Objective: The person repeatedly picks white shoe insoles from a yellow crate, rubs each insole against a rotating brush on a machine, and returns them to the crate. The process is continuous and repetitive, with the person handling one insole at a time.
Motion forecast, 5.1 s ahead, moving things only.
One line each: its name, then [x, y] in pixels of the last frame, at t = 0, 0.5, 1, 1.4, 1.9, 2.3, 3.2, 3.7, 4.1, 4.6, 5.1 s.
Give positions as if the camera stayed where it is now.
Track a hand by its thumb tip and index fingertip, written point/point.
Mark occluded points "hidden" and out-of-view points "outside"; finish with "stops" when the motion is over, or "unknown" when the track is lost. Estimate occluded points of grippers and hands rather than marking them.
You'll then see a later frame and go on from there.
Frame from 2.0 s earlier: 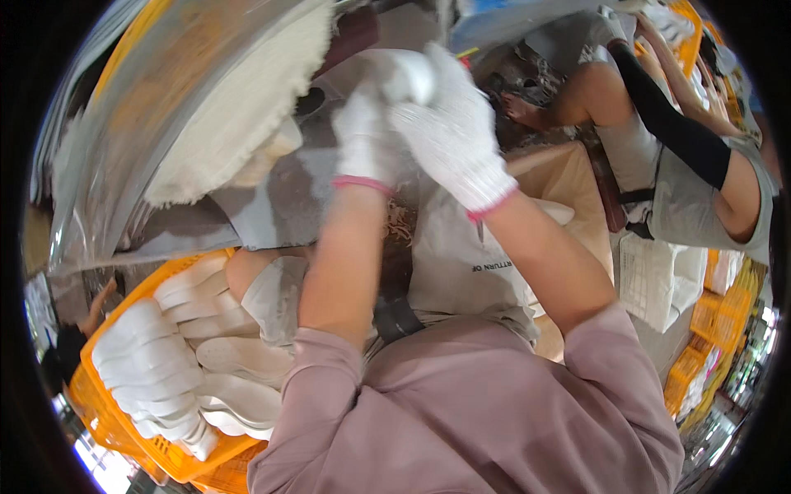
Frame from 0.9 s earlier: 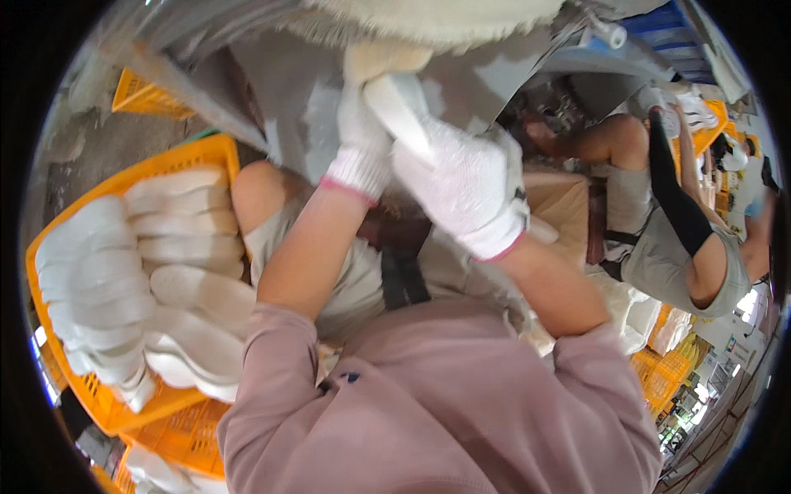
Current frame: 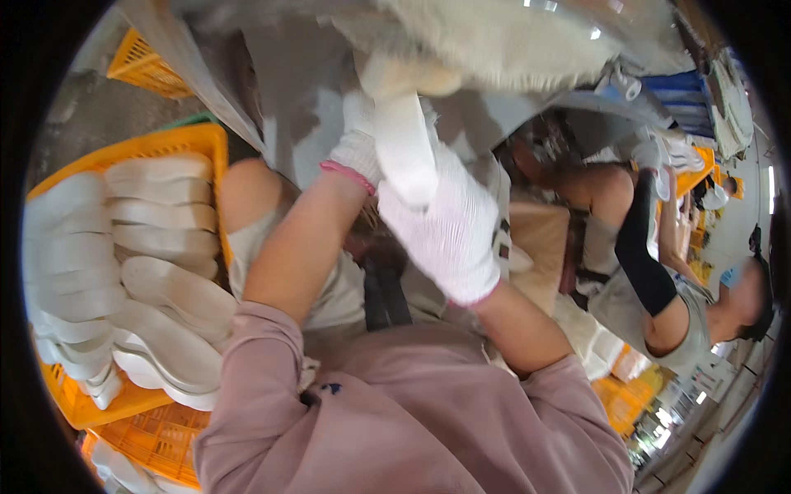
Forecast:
white shoe insole: [405, 146] [412, 191] [452, 176] hidden hidden hidden hidden hidden hidden hidden hidden
white shoe insole: hidden hidden hidden hidden [188, 272] [232, 304] [303, 305] [519, 191] [439, 92] [501, 146] [427, 149]
stack of white insoles: [72, 235] [72, 235] [72, 235] [72, 235] [121, 254] [147, 243] [148, 259] stops
left hand: [380, 76]/[410, 79] [364, 90]/[403, 94] [373, 121]/[383, 116] [142, 193]/[137, 203] [226, 278]/[213, 271] [261, 308]/[232, 297] [428, 366]/[430, 337] [479, 124]/[483, 115] [384, 82]/[370, 76] [476, 103]/[466, 98] [423, 131]/[418, 124]
right hand: [385, 186]/[413, 141] [375, 161]/[401, 129] [473, 258]/[481, 230] [514, 276]/[517, 254] [191, 291]/[161, 231] [184, 170]/[189, 154] [424, 301]/[394, 257] [540, 255]/[557, 219] [494, 94]/[493, 76] [513, 156]/[540, 130] [491, 70]/[496, 72]

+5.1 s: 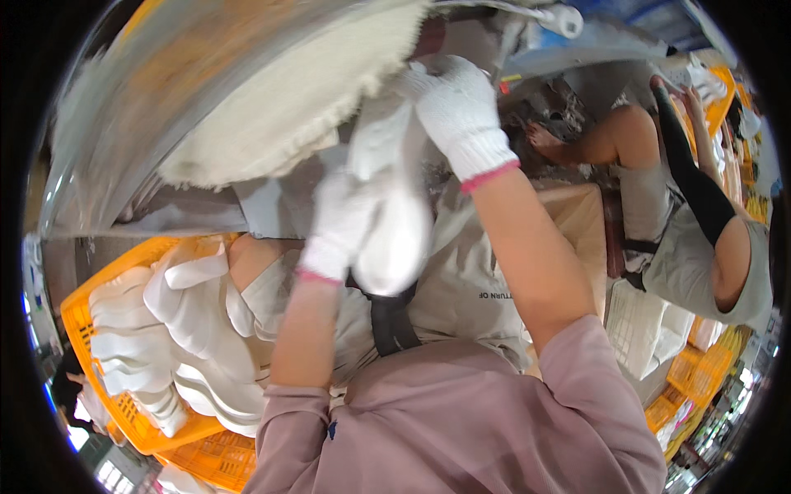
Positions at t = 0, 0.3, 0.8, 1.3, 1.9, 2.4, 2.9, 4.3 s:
white shoe insole: [389, 179] [425, 125] [359, 178] [359, 204] [351, 175] [369, 183] [383, 197] hidden
white shoe insole: [195, 269] [195, 269] [195, 269] [195, 269] [195, 269] [195, 269] [195, 269] [224, 308]
left hand: [383, 161]/[384, 154] [405, 123]/[423, 121] [337, 132]/[366, 114] [319, 116]/[354, 115] [327, 138]/[352, 127] [346, 132]/[363, 117] [304, 142]/[324, 117] [248, 337]/[232, 319]
right hand: [412, 79]/[431, 74] [450, 192]/[429, 164] [354, 220]/[348, 190] [326, 225]/[321, 183] [331, 210]/[349, 171] [360, 238]/[369, 215] [410, 271]/[411, 233] [469, 313]/[462, 284]

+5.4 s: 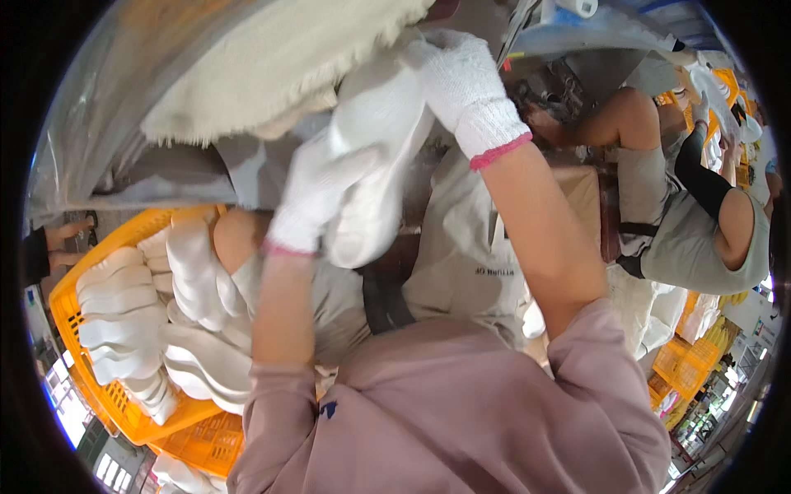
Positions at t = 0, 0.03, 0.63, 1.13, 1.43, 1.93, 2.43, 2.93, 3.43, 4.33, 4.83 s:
white shoe insole: [374, 154] [390, 148] [364, 128] [383, 168] [363, 148] [387, 193] [362, 138] [365, 149] [400, 167] hidden hidden
stack of white insoles: [204, 364] [204, 364] [204, 364] [204, 364] [204, 364] [204, 364] [204, 364] [204, 364] [204, 364] [205, 370] [203, 339]
left hand: [363, 135]/[362, 122] [382, 132]/[385, 121] [367, 115]/[371, 107] [330, 102]/[399, 92] [310, 98]/[344, 83] [324, 87]/[371, 97] [307, 101]/[346, 78] [327, 122]/[356, 110] [325, 115]/[369, 96] [222, 377]/[206, 387] [257, 346]/[213, 333]
right hand: [409, 59]/[419, 55] [413, 62]/[424, 52] [412, 54]/[428, 42] [414, 215]/[389, 185] [359, 182]/[357, 159] [339, 201]/[344, 156] [338, 190]/[346, 148] [321, 175]/[353, 138] [397, 244]/[409, 211] [501, 246]/[498, 219] [256, 330]/[218, 307]

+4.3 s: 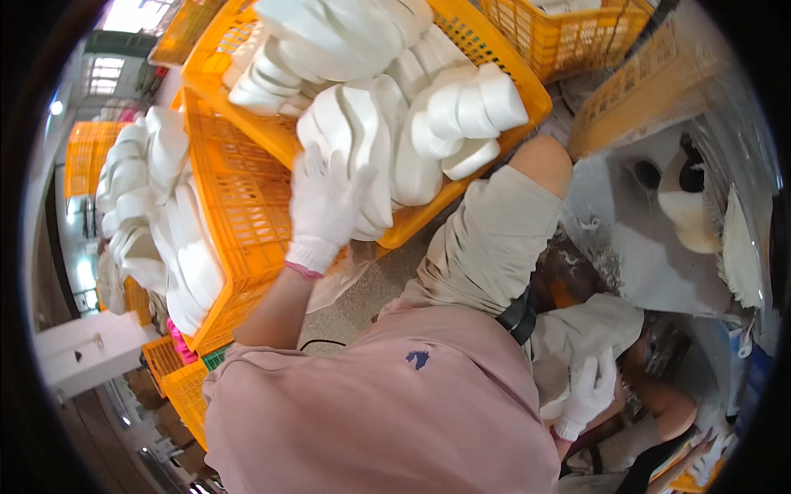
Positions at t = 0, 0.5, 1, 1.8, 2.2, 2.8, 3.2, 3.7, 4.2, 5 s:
white shoe insole: hidden hidden hidden hidden hidden [643, 341] [681, 285] [655, 289] [652, 243] [639, 239]
stack of white insoles: [352, 142] [385, 131] [439, 93] [436, 99] [439, 90] hidden hidden hidden hidden hidden
left hand: [371, 170]/[337, 150] [411, 196]/[417, 146] [447, 107]/[436, 59] [410, 65]/[404, 53] [425, 35]/[413, 28] [629, 288]/[631, 275] [683, 237]/[682, 249] [662, 271]/[662, 269] [657, 240]/[645, 225] [643, 183]/[654, 202]
right hand: [586, 370]/[603, 357] [447, 196]/[460, 147] [467, 154]/[512, 101] [470, 126]/[467, 99] [469, 123]/[472, 91] [606, 394]/[616, 380] [666, 323]/[680, 322] [676, 286]/[698, 283] [699, 257]/[699, 265] [632, 258]/[654, 244]

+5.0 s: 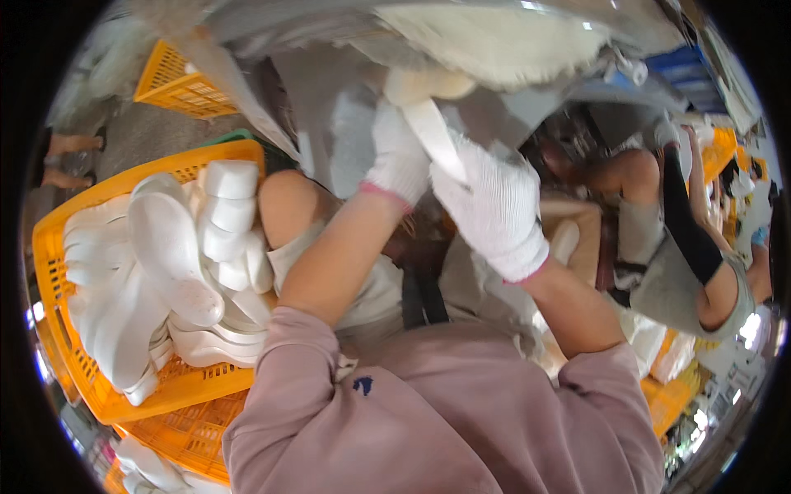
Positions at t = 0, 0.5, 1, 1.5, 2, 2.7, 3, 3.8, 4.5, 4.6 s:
white shoe insole: [433, 136] [441, 185] [423, 121] [442, 177] [462, 198] hidden hidden hidden hidden hidden
white shoe insole: [171, 253] [171, 253] [171, 253] [171, 253] [171, 253] [166, 216] [140, 281] [518, 117] [502, 80] [460, 96]
left hand: [387, 89]/[416, 85] [390, 85]/[435, 96] [378, 87]/[410, 83] [399, 105]/[421, 105] [399, 107]/[429, 101] [195, 229]/[139, 215] [183, 301]/[135, 280] [461, 81]/[467, 81] [454, 69]/[459, 75] [436, 88]/[420, 94]
right hand: [437, 169]/[440, 132] [417, 192]/[412, 143] [412, 173]/[432, 138] [416, 179]/[435, 134] [490, 234]/[481, 212] [558, 269]/[564, 246] [486, 263]/[480, 226] [529, 171]/[536, 148] [525, 102]/[557, 85] [508, 82]/[525, 81]

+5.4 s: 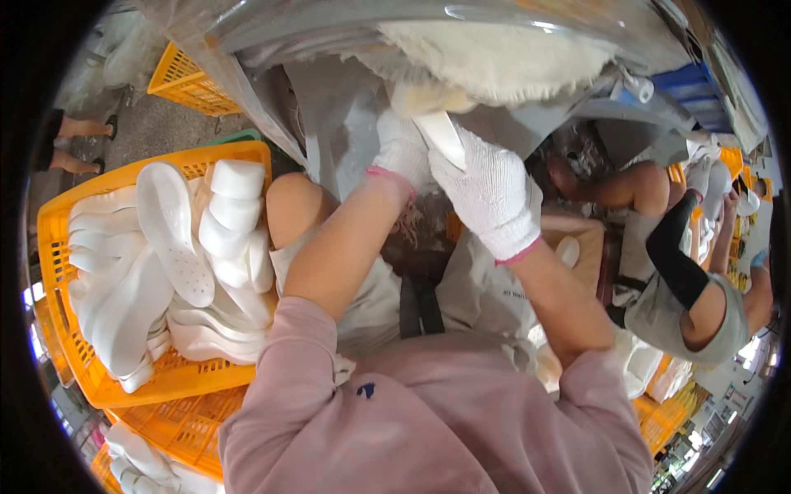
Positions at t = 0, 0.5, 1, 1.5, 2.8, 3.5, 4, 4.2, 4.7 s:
white shoe insole: [440, 136] [433, 203] [438, 180] [431, 154] [503, 185] hidden hidden hidden hidden
white shoe insole: [173, 232] [173, 232] [173, 232] [173, 232] [173, 232] [287, 271] [529, 217] [512, 123] [539, 148]
left hand: [390, 93]/[430, 98] [409, 101]/[438, 112] [403, 101]/[439, 109] [404, 105]/[430, 108] [432, 165]/[430, 159] [308, 260]/[299, 224] [507, 164]/[508, 160] [447, 92]/[453, 97] [503, 115]/[495, 117]
right hand: [445, 178]/[445, 143] [412, 195]/[419, 147] [420, 225]/[450, 176] [405, 177]/[441, 137] [535, 265]/[536, 248] [497, 264]/[491, 227] [544, 268]/[546, 239] [540, 165]/[529, 132] [531, 156]/[560, 121]

